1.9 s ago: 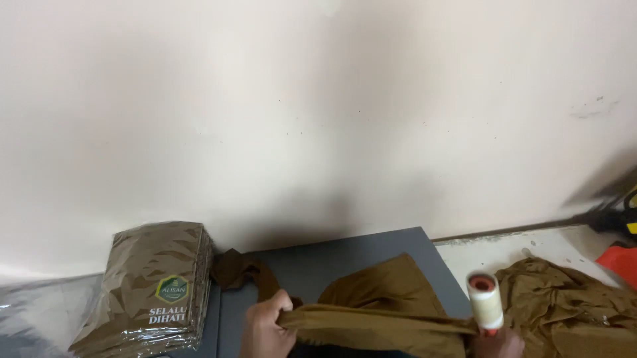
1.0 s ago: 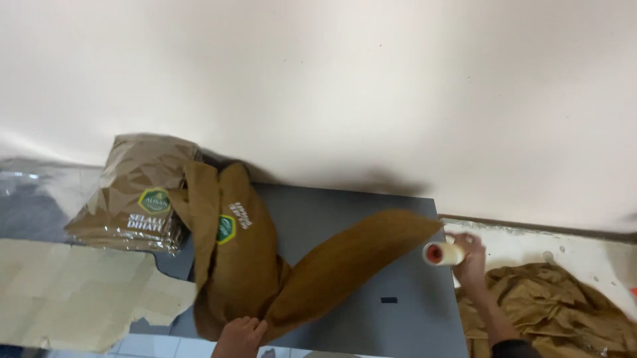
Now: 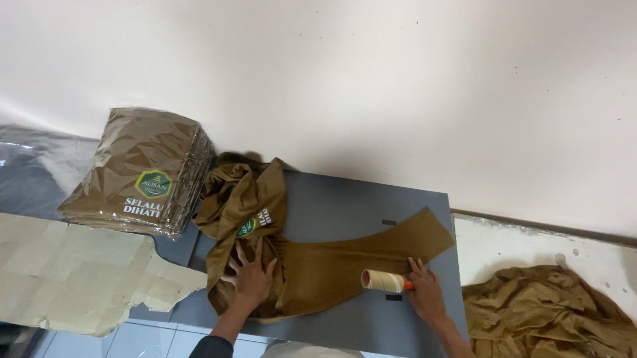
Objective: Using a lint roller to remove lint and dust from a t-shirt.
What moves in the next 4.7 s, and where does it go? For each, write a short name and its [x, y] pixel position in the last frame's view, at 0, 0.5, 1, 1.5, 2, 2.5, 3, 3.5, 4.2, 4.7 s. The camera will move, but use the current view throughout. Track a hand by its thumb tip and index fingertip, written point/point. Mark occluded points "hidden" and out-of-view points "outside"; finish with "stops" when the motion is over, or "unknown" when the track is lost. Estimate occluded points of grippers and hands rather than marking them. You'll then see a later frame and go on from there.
brown long-sleeved t-shirt: [279, 257] [278, 243] [282, 235] [264, 217] [264, 217] [264, 217] [264, 217] [264, 217] [264, 217] [272, 226]
lint roller with red handle: [386, 281] [376, 259] [368, 258] [350, 264] [446, 218] [360, 262] [371, 240] [428, 202] [433, 216] [358, 243]
left hand: [279, 263]/[265, 241] [296, 303]/[295, 262] [313, 301]/[320, 260] [302, 290]/[300, 235] [310, 296]/[299, 247] [312, 281]/[304, 248] [312, 276]/[301, 248] [316, 281]/[300, 244] [320, 276]/[305, 236] [319, 264]/[311, 232]
right hand: [414, 288]/[409, 276] [400, 265]/[399, 256] [391, 266]/[397, 264] [373, 286]/[376, 279] [444, 244]/[452, 248] [380, 281]/[383, 271] [393, 260]/[397, 257] [428, 230]/[434, 232] [431, 252]/[433, 247] [374, 267]/[379, 249]

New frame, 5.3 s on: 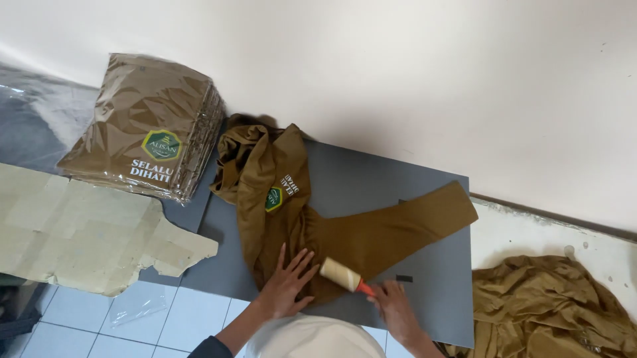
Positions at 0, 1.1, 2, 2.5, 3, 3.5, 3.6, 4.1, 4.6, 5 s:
brown long-sleeved t-shirt: [297, 227] [293, 222] [293, 223] [290, 221] [284, 221] [276, 210] stops
lint roller with red handle: [344, 277] [355, 303] [350, 261] [343, 244] [367, 265] [459, 229] [407, 238] [459, 227] [328, 256] [481, 205]
left hand: [312, 298]/[317, 264] [301, 294]/[316, 257] [282, 255]/[286, 226] [303, 294]/[302, 247] [321, 277]/[318, 240] [322, 291]/[308, 243] [320, 281]/[311, 245] [315, 288]/[302, 231] [311, 278]/[302, 231] [308, 292]/[298, 236]
right hand: [376, 294]/[378, 284] [389, 310]/[387, 296] [376, 274]/[376, 260] [372, 260]/[375, 249] [387, 294]/[392, 283] [454, 260]/[456, 267] [423, 271]/[424, 273] [456, 257]/[460, 256] [360, 276]/[364, 271] [473, 235]/[477, 241]

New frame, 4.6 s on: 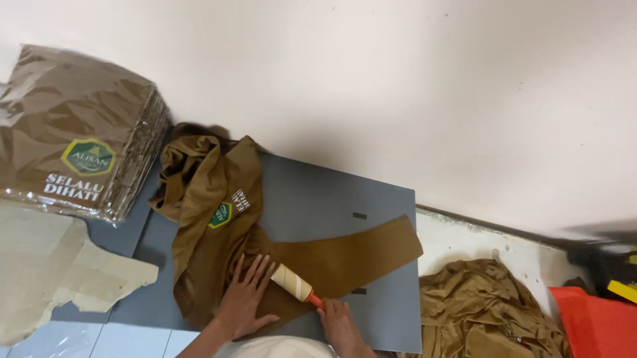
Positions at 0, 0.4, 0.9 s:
brown long-sleeved t-shirt: [244, 241] [244, 241] [258, 245]
lint roller with red handle: [296, 285] [442, 231] [306, 319]
left hand: [280, 315]/[272, 264] [277, 332]/[268, 270] [266, 348]/[270, 275]
right hand: [329, 306]/[333, 300] [435, 260]/[438, 266] [345, 333]/[340, 317]

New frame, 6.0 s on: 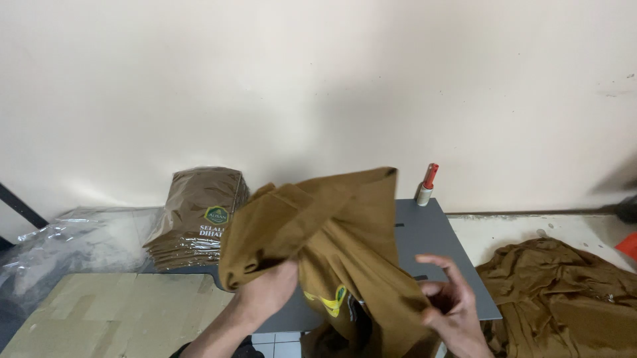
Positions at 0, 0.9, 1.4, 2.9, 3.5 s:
brown long-sleeved t-shirt: [333, 249] [294, 296] [339, 264] [354, 249] [349, 244]
lint roller with red handle: [427, 187] [427, 187] [427, 187] [405, 194] [406, 188]
left hand: [288, 267]/[286, 266] [182, 217]/[176, 204] [274, 251]/[260, 228] [318, 225]/[303, 201] [311, 219]/[294, 199]
right hand: [432, 291]/[437, 275] [604, 295]/[607, 283] [401, 257]/[408, 235] [417, 231]/[410, 207] [416, 229]/[412, 205]

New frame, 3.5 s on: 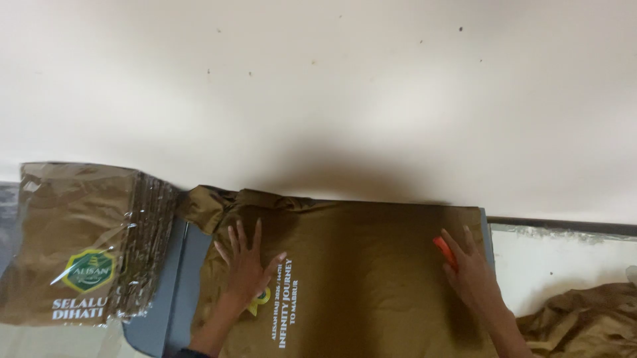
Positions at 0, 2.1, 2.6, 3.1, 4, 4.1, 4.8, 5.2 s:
brown long-sleeved t-shirt: [343, 278] [334, 344] stops
lint roller with red handle: [445, 252] hidden outside outside outside outside outside outside
left hand: [285, 260]/[256, 225] outside/[261, 344] outside outside outside outside outside outside

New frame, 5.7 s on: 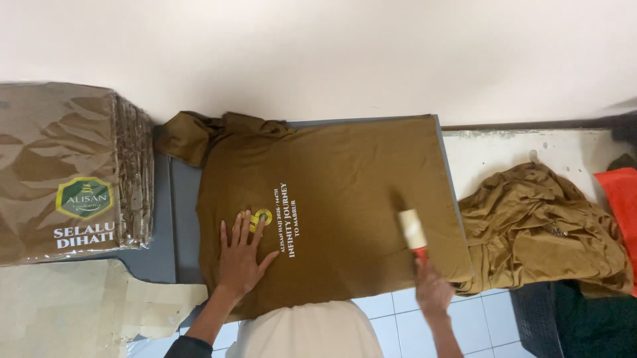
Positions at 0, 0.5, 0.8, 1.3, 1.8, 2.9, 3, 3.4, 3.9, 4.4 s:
lint roller with red handle: [413, 234] [360, 267] [431, 259] [335, 253] [469, 211] [301, 265] [308, 258] [452, 171] [352, 187] [397, 170]
left hand: [277, 252]/[263, 216] [279, 237]/[267, 202] [281, 234]/[268, 199] [272, 224]/[260, 194] [267, 220]/[258, 189] [271, 203]/[248, 169] [270, 201]/[246, 167] [269, 202]/[245, 167] [274, 201]/[244, 168] [275, 203]/[247, 171]
right hand: [415, 268]/[423, 262] [390, 289]/[392, 281] [433, 291]/[433, 283] [367, 278]/[367, 262] [460, 235]/[466, 230] [342, 275]/[348, 275] [339, 269]/[342, 270] [447, 197]/[451, 191] [368, 209]/[369, 204] [403, 199]/[405, 194]

